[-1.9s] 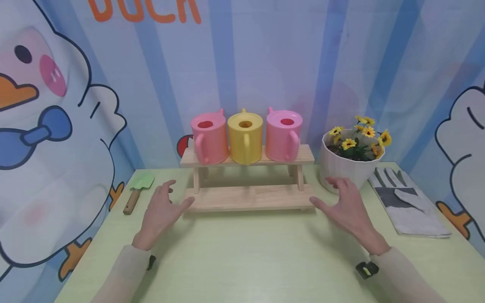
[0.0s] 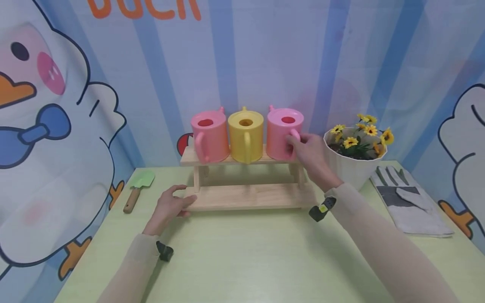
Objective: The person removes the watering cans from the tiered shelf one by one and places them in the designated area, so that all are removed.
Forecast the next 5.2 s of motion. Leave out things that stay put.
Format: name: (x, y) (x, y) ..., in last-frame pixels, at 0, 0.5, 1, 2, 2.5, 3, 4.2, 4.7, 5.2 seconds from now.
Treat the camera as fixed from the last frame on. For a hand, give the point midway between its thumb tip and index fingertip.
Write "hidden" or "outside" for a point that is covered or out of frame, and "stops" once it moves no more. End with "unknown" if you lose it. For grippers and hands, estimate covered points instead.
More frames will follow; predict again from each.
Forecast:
light pink watering can: (284, 134) (285, 134) (286, 134) (292, 134) (297, 141) (300, 151) (301, 183) (304, 200) (306, 212)
right hand: (282, 138) (284, 140) (289, 142) (299, 146) (304, 153) (309, 163) (310, 195) (314, 211) (316, 226)

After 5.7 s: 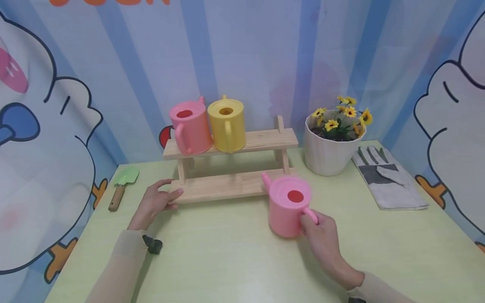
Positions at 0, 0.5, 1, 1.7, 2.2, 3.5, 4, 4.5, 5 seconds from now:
light pink watering can: (289, 206) (288, 208) (287, 207) (287, 206) (284, 216) stops
right hand: (301, 218) (300, 219) (299, 220) (297, 221) (299, 211) (275, 159) (245, 145) (234, 134) (226, 137)

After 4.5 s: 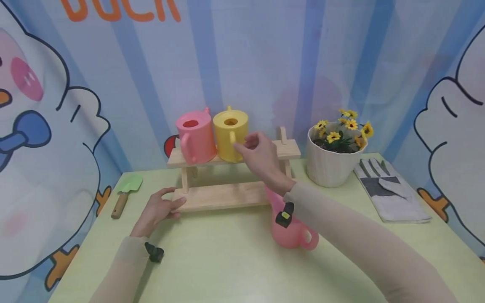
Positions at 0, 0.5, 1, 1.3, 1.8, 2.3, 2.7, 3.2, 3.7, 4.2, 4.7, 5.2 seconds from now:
yellow watering can: (230, 136) (230, 136) (231, 135) (232, 135) (232, 135) (232, 135) (232, 136) (234, 138) (236, 141) (238, 150) (242, 156) (243, 165)
right hand: (239, 143) (231, 146) (227, 148) (226, 147) (225, 145) (227, 143) (230, 145) (234, 147) (237, 152) (240, 161) (244, 168) (248, 179)

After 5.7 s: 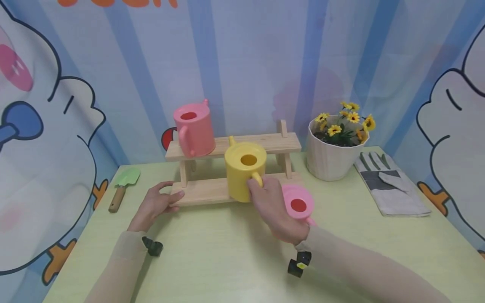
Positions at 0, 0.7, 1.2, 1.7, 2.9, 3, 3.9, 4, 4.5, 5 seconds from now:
yellow watering can: (246, 171) (246, 190) (247, 202) (246, 209) (246, 217) stops
right hand: (250, 186) (250, 203) (251, 215) (250, 223) (249, 231) (249, 232) (247, 235) (247, 235) (252, 231) (259, 226)

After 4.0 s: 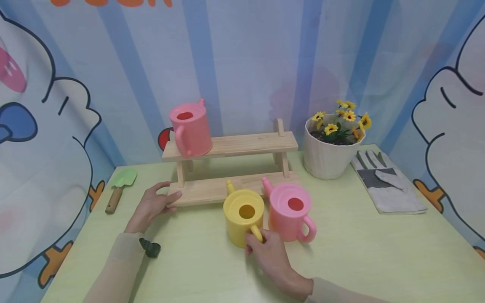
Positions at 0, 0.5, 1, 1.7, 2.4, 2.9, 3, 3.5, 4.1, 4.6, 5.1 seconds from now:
right hand: (244, 234) (250, 230) (256, 225) (243, 199) (210, 169) (194, 151) (192, 149) (186, 144) (178, 149) (178, 148) (177, 141)

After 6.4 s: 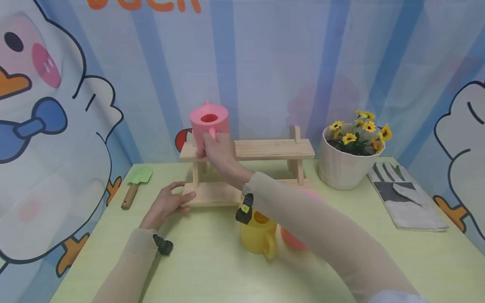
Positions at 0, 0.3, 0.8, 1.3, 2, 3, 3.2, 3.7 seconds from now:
coral pink watering can: (210, 130) (211, 133) (211, 144) (211, 159) (209, 180) (206, 208) (207, 212) (208, 219)
right hand: (205, 143) (208, 147) (210, 158) (212, 175) (210, 198) (207, 225) (207, 228) (208, 236)

